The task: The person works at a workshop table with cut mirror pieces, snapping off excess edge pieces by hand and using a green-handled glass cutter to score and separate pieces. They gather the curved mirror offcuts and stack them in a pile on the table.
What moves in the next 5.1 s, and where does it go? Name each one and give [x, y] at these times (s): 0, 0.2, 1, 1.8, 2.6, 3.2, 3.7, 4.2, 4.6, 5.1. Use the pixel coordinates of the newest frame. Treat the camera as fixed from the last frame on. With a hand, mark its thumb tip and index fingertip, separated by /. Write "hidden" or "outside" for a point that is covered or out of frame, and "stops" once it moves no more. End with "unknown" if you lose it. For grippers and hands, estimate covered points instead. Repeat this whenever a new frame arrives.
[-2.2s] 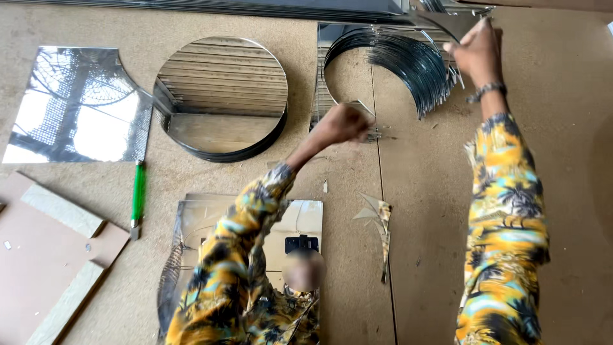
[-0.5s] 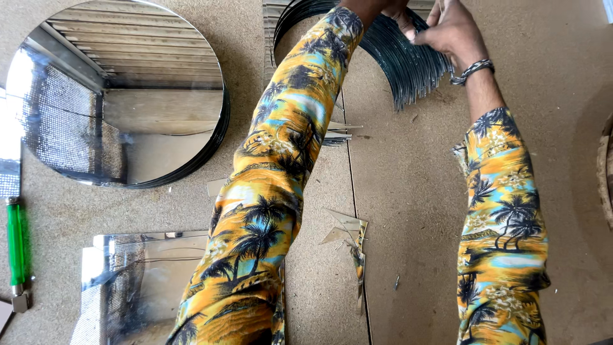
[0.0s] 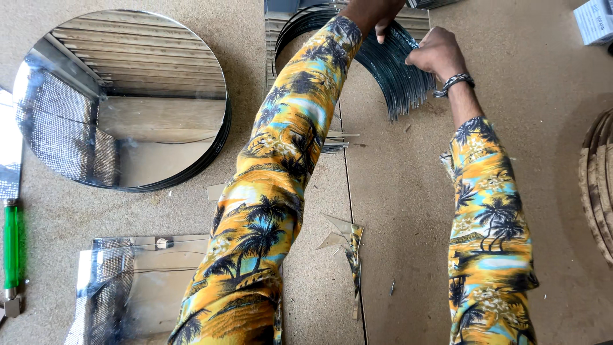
round mirror disc: [163, 307] [163, 307] [163, 307] [193, 324] [288, 307] [157, 206] outside [89, 62] [96, 71] [96, 83]
left hand: [389, 51]/[403, 8] [393, 43]/[403, 4] outside [126, 282]/[105, 292] [240, 273]/[248, 256] unknown
right hand: [401, 59]/[421, 64] [395, 56]/[442, 18] [345, 303]/[355, 303] outside outside/[315, 338] outside [310, 320]/[322, 301] [303, 317]/[315, 297] [306, 317]/[315, 294] [320, 314]/[321, 297]

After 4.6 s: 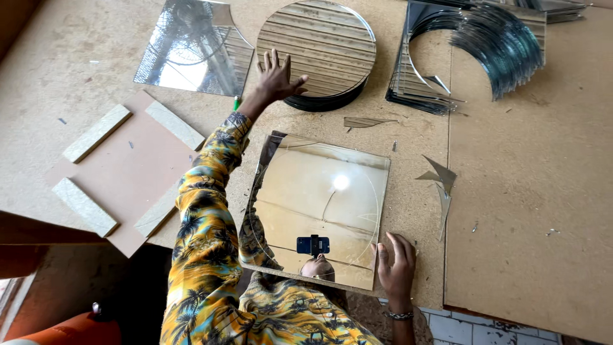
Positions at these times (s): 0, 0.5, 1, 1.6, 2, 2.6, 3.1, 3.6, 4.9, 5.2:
scored round mirror: [316, 211] [316, 211] [313, 220] [317, 236] [315, 231] [315, 223] [311, 226] [310, 224] [305, 227] [305, 227]
bunch of mirror corner offcuts: hidden hidden hidden hidden hidden hidden hidden [382, 288] [325, 141] [313, 140]
left hand: [316, 76]/[288, 40] [314, 74]/[290, 44] [293, 270]/[302, 244] [273, 309]/[285, 305] [260, 253]/[280, 257] [263, 258]/[278, 263] [255, 261]/[272, 266] [257, 252]/[273, 259] [309, 133]/[326, 149] [316, 149]/[313, 145]
right hand: [380, 245]/[389, 233] [391, 246]/[393, 237] [380, 283]/[378, 282] [360, 299]/[352, 298] [353, 282]/[343, 279] [349, 283]/[339, 283] [344, 288]/[338, 288] [360, 293]/[350, 292] [349, 151]/[365, 132] [325, 166]/[328, 119]

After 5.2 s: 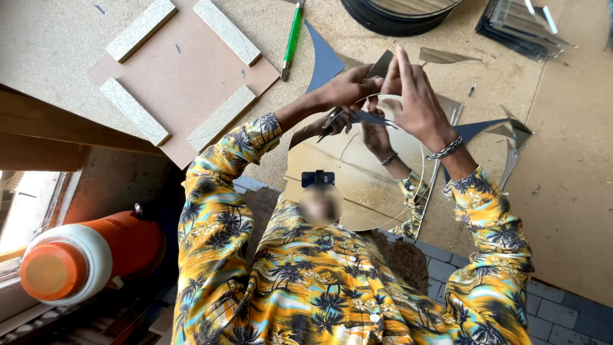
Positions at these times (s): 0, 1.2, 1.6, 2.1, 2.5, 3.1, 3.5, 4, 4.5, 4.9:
bunch of mirror corner offcuts: [378, 72] [444, 153] [469, 154] [396, 132] [383, 141] [427, 171] [488, 161] [463, 159] [467, 150] [567, 73]
left hand: [380, 82]/[372, 78] [316, 101]/[319, 107] [354, 111]/[361, 118] [382, 127]/[393, 138] [374, 134]/[383, 152] [432, 154]/[440, 137] [476, 193]/[497, 191] [475, 156]/[497, 127] [476, 140]/[487, 134] [571, 58]/[583, 42]
right hand: [386, 103]/[405, 48] [480, 149]/[466, 129] [499, 147]/[484, 127] [426, 133]/[420, 101] [406, 155]/[412, 115] [434, 162]/[450, 151] [448, 170]/[474, 164] [450, 159]/[465, 149] [435, 161]/[463, 150] [535, 108]/[561, 101]

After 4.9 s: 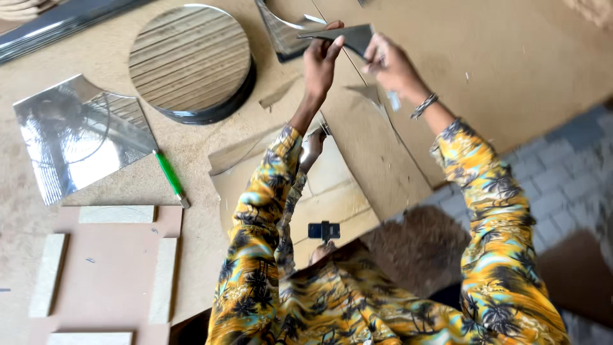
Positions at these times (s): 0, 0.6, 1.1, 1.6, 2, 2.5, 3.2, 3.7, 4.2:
scored round mirror: [297, 206] [297, 206] [297, 206] [297, 206] [297, 206] [297, 206] [301, 207] [279, 157] [187, 48]
bunch of mirror corner offcuts: [350, 38] outside outside outside outside hidden hidden hidden hidden
left hand: [342, 30]/[339, 16] outside outside outside outside [307, 210]/[288, 185] [287, 269]/[295, 268] [285, 220]/[283, 220] [204, 83]/[215, 102]
right hand: [361, 68]/[368, 52] outside outside outside outside [397, 172]/[398, 163] [361, 228]/[355, 232] [340, 184]/[350, 184] [230, 64]/[242, 75]

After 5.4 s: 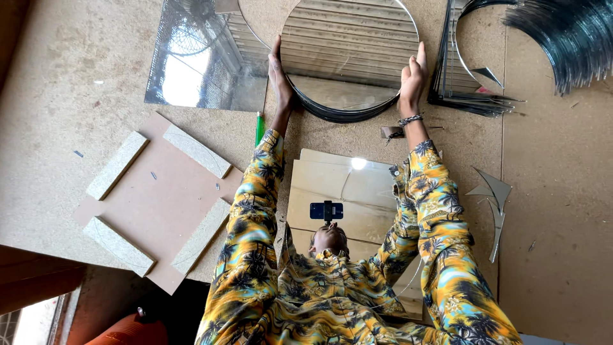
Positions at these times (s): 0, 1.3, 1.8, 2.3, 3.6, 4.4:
scored round mirror: [349, 53] [355, 69] stops
scored square mirror sheet: [350, 230] [350, 230] [350, 230] [356, 242] [357, 235] [355, 241]
left hand: [266, 40]/[275, 13] [304, 106]/[292, 81] [362, 245]/[362, 212] [327, 283]/[351, 272] [306, 261]/[313, 276] [302, 288]/[310, 306]
right hand: [414, 44]/[429, 18] [430, 79]/[414, 71] [383, 321]/[382, 309] [397, 309]/[387, 306] [411, 282]/[396, 287] [399, 302]/[389, 300]

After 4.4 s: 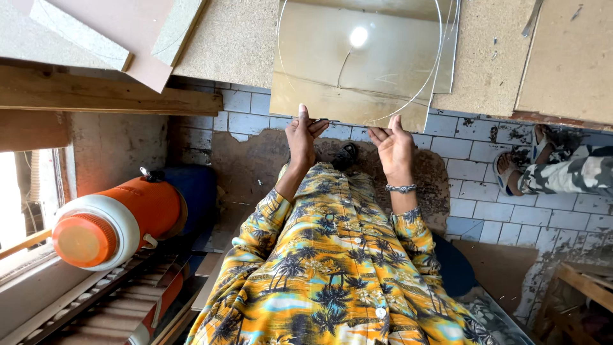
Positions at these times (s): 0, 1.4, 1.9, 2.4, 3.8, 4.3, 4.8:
scored square mirror sheet: [358, 48] [357, 18] stops
pair of mirror corner offcuts: hidden [420, 94] [432, 101] [359, 50] outside outside outside
left hand: [300, 108]/[309, 127] [295, 79]/[308, 94] [275, 71]/[287, 77] [333, 48]/[340, 64] outside outside outside
right hand: [400, 120]/[390, 121] [405, 93]/[394, 89] [408, 113]/[407, 107] [389, 55]/[401, 35] outside outside outside

